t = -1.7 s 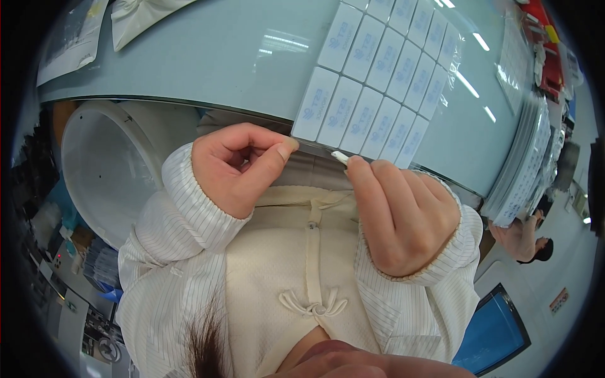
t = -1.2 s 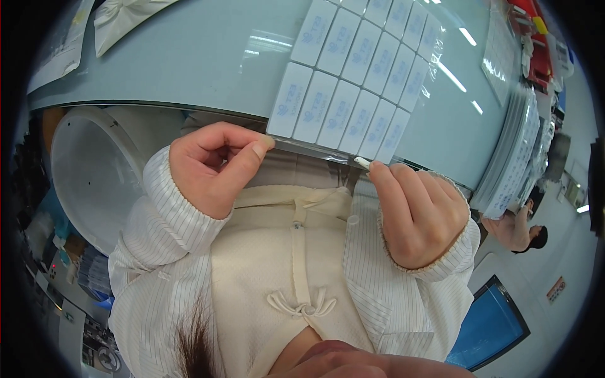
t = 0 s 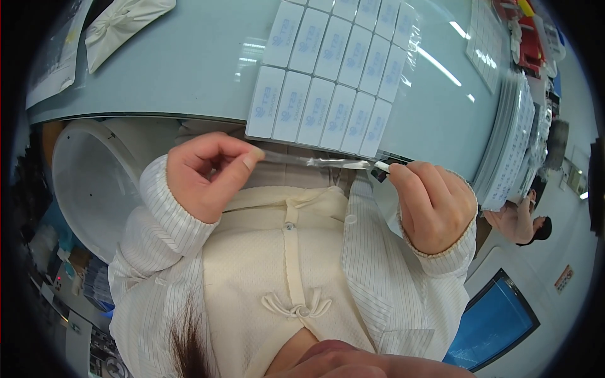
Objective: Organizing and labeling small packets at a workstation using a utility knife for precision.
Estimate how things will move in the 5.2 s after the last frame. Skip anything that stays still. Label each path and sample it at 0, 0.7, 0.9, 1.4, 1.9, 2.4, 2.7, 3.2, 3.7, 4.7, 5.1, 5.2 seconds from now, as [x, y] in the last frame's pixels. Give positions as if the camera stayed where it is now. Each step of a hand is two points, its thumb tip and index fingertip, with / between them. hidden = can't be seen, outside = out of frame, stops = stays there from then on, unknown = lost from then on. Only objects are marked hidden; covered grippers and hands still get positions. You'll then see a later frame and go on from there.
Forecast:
utility knife with patterned handle: [382, 167] [431, 17] [408, 10] [386, 17] [396, 7] [433, 48] [427, 69] [427, 77] stops
stack of blue-printed label sheets: [333, 71] [338, 57] [330, 56] [329, 56] [300, 69] [330, 69] [329, 66] [331, 75] [328, 76] [321, 76] [329, 77] [329, 77]
left hand: [249, 158]/[253, 156] [296, 159]/[296, 157] [305, 144]/[311, 151] [301, 140]/[309, 156] [221, 139]/[232, 120] [219, 60]/[195, 87] [230, 46]/[213, 64] [224, 51]/[210, 64] [228, 50]/[205, 64] [211, 153]/[206, 130] [214, 141]/[220, 134] [214, 139]/[219, 133]
right hand: [405, 185]/[403, 166] [425, 29]/[432, 17] [393, 13]/outside [384, 25]/[386, 4] [378, 12]/[378, 6] [406, 59]/[406, 66] [406, 71]/[412, 85] [409, 78]/[420, 95] [408, 79]/[417, 93] stops

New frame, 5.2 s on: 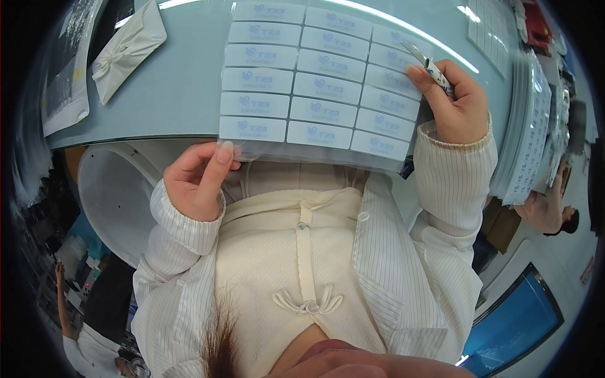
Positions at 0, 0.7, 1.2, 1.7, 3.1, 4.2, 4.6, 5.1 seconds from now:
utility knife with patterned handle: [431, 69] [430, 71] [451, 77] [340, 102] [449, 128] [259, 147] [266, 145] [363, 154]
clear plastic edge strip: hidden hidden hidden hidden hidden [260, 153] [265, 153] [298, 153]
left hand: [224, 153]/[229, 146] [226, 152]/[229, 148] [232, 153]/[234, 148] [237, 152]/[241, 150] [236, 153]/[243, 150] [235, 155]/[245, 151] [235, 153]/[243, 149] [230, 151]/[239, 149]
right hand: [408, 73]/[420, 84] [409, 75]/[423, 82] [439, 101]/[457, 88] [341, 139]/[354, 86] [454, 144]/[472, 117] [309, 167]/[276, 143] [295, 162]/[301, 162] [392, 171]/[388, 161]

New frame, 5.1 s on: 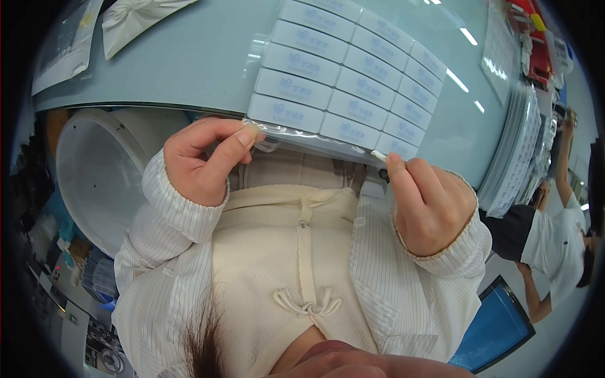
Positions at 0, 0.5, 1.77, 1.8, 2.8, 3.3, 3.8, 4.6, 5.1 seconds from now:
utility knife with patterned handle: [379, 156] [434, 190] [463, 46] [462, 45] [454, 42] [431, 64] [427, 62] [471, 60] [518, 81]
stack of blue-printed label sheets: [352, 77] [352, 77] [352, 77] [352, 77] [352, 77] [358, 75] [362, 75] [368, 104] [368, 104]
translucent label sheet: hidden hidden hidden hidden hidden hidden hidden [373, 62] [418, 57]
clear plastic edge strip: [317, 146] [290, 168] hidden hidden hidden hidden hidden hidden hidden
left hand: [245, 134]/[253, 133] [226, 162]/[231, 163] [116, 181]/[110, 181] [116, 180]/[110, 179] [104, 177]/[93, 173] [325, 140]/[334, 133] [336, 113]/[343, 134] [260, 71]/outside [271, 39]/outside
right hand: [404, 174]/[403, 165] [450, 199]/[454, 196] [465, 56]/[465, 49] [464, 55]/[464, 48] [454, 53]/[458, 47] [422, 69]/[424, 59] [417, 72]/[424, 62] [454, 69]/[458, 69] [504, 82]/[498, 76]

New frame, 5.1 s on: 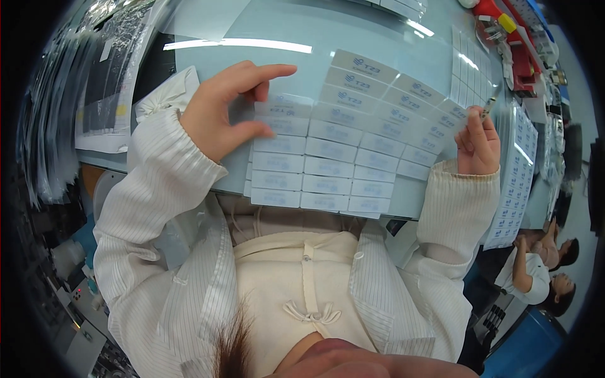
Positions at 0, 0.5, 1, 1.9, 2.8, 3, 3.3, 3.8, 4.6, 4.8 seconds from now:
utility knife with patterned handle: [489, 106] [506, 110] [519, 116] [530, 118] [448, 80] [418, 105] [431, 100] [432, 133] [414, 164] [416, 145]
stack of blue-printed label sheets: [321, 180] [321, 180] [321, 180] [321, 180] [295, 169] [319, 169] [329, 175] [329, 175] [329, 166] [333, 162]
translucent label sheet: [389, 115] [415, 96] [421, 100] [432, 89] hidden hidden hidden hidden hidden hidden
translucent label sheet: [317, 159] [279, 93] [146, 149] [312, 160] hidden hidden hidden hidden hidden hidden
left hand: [259, 134]/[293, 74] [227, 34]/[239, 11] [125, 75]/[151, 66] [294, 221]/[354, 184] [143, 85]/[179, 69] [242, 177]/[232, 98] [286, 209]/[330, 138] [271, 196]/[319, 136] [279, 187]/[322, 130] [281, 184]/[321, 132]
right hand: [473, 114]/[468, 109] [497, 111]/[491, 114] [508, 118]/[501, 112] [515, 123]/[504, 124] [432, 104]/[418, 111] [401, 121]/[400, 131] [413, 108]/[413, 110] [423, 143]/[424, 138] [403, 173]/[409, 185] [408, 158]/[398, 171]

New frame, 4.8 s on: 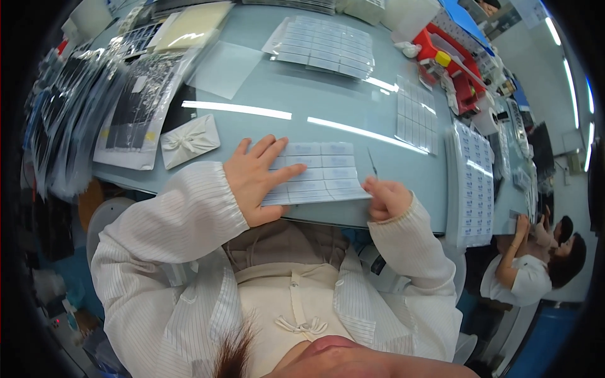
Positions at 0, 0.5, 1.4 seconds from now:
utility knife with patterned handle: [374, 170] [383, 145] [453, 173]
stack of blue-printed label sheets: [310, 174] [335, 166] [422, 131]
left hand: [273, 208]/[301, 166] [294, 144]/[289, 100] [412, 112]/[402, 102]
right hand: [369, 181]/[364, 194] [364, 155]/[367, 151] [438, 160]/[439, 161]

